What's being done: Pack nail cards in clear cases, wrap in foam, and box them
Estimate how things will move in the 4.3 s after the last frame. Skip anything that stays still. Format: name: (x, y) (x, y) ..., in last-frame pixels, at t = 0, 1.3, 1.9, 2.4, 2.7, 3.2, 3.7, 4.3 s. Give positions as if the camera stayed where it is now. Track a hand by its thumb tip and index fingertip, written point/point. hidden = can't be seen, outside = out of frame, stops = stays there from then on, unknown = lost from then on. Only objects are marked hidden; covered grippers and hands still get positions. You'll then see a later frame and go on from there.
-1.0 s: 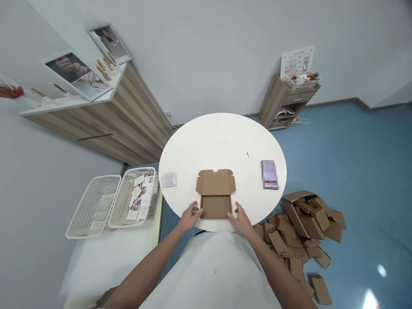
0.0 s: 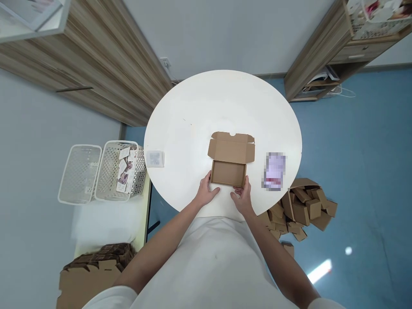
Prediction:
foam-wrapped nail case: (154, 159) (154, 159) (155, 160) (161, 165) (165, 170) (193, 173) (229, 173) (228, 174)
left hand: (219, 189)/(211, 171) (163, 181)/(157, 171) (156, 169)/(148, 158) (155, 169)/(157, 163) (160, 174)/(161, 168) (187, 178)/(186, 170) (222, 178)/(222, 167) (218, 177)/(215, 165)
right hand: (233, 193)/(248, 177) (198, 195)/(207, 183) (167, 169)/(171, 163) (166, 167)/(169, 164) (169, 172)/(172, 170) (199, 179)/(203, 174) (233, 181)/(234, 173) (239, 181)/(240, 171)

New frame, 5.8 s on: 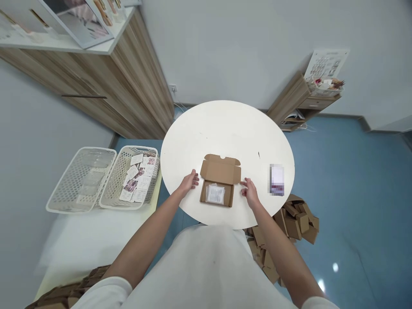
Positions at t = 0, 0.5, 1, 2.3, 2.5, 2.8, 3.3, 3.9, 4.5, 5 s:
brown cardboard mailer box: (219, 182) (223, 175) (218, 192) (218, 196) (217, 198) (217, 200) (216, 201) (217, 203) stops
left hand: (194, 169)/(199, 176) (204, 161)/(209, 163) (187, 177)/(207, 178) (208, 219)/(207, 195) (206, 219)/(206, 194) (204, 203)/(203, 188) (201, 197)/(205, 191) (202, 196)/(204, 189) (204, 196)/(204, 195) (205, 204)/(205, 193)
right hand: (249, 179)/(244, 178) (234, 172)/(235, 166) (233, 202)/(237, 183) (223, 216)/(232, 197) (223, 217)/(231, 198) (230, 208)/(236, 193) (236, 202)/(232, 196) (236, 204)/(233, 197) (238, 206)/(234, 203) (235, 211)/(235, 200)

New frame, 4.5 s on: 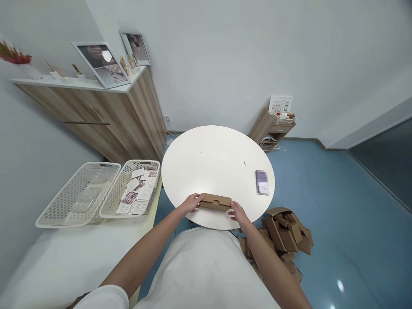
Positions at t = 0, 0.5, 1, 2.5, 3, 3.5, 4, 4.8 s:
brown cardboard mailer box: (216, 203) (215, 206) (221, 209) (341, 256) hidden hidden hidden hidden
left hand: (204, 194)/(203, 198) (204, 203)/(203, 198) (215, 215)/(207, 202) (328, 254)/(324, 237) (300, 235)/(293, 227) (256, 210)/(250, 205) (203, 214)/(198, 206) (162, 252)/(155, 242)
right hand: (233, 202)/(229, 203) (231, 208)/(230, 201) (231, 219)/(239, 207) (340, 272)/(354, 277) (327, 252)/(332, 251) (284, 219)/(281, 213) (235, 213)/(231, 207) (188, 225)/(183, 220)

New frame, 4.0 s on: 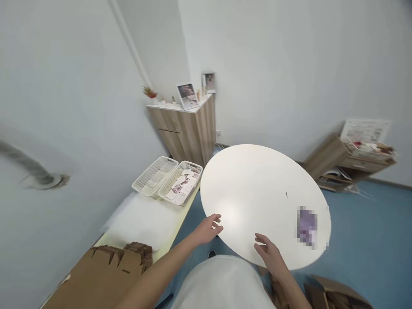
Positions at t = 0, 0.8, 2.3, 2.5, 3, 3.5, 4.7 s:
card of purple nails: hidden hidden (180, 188) (184, 192) (184, 193) (180, 187) (239, 228)
left hand: (224, 228)/(222, 219) (185, 241)/(182, 231) (176, 193)/(178, 189) (182, 195)/(182, 193) (182, 196)/(183, 195) (177, 188)/(178, 191) (231, 228)/(234, 225)
right hand: (258, 246)/(256, 237) (210, 231)/(207, 225) unknown

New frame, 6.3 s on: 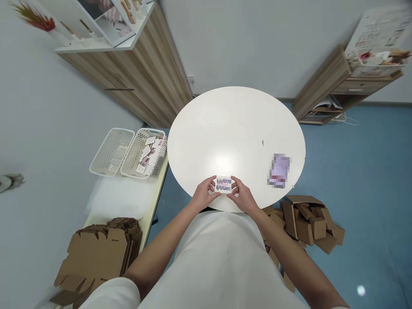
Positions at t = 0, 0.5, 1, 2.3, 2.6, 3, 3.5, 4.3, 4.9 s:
card of purple nails: (223, 185) (188, 175) (184, 171) (179, 159) stops
left hand: (219, 194)/(217, 177) (186, 181)/(184, 168) (180, 178)/(182, 168) (174, 174)/(176, 164) (173, 175)/(176, 164) (169, 183)/(170, 173) (154, 201)/(155, 192) (100, 190)/(103, 184) (105, 157)/(114, 159)
right hand: (228, 195)/(230, 177) (194, 181)/(194, 168) (188, 179)/(190, 168) (179, 176)/(180, 166) (178, 177)/(179, 167) (183, 183)/(183, 175) (171, 188)/(167, 185) (124, 172)/(123, 169) (123, 161)/(122, 152)

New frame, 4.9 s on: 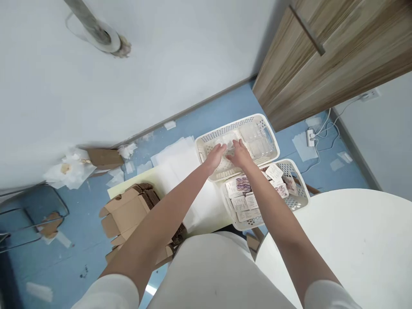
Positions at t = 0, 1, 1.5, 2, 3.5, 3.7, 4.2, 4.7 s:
clear plastic case: (228, 149) (224, 168) outside outside outside outside outside outside
left hand: (224, 145)/(222, 144) (216, 171)/(218, 162) outside/(231, 288) outside outside outside outside outside
right hand: (227, 156)/(233, 141) (222, 174)/(235, 160) outside outside outside outside outside outside

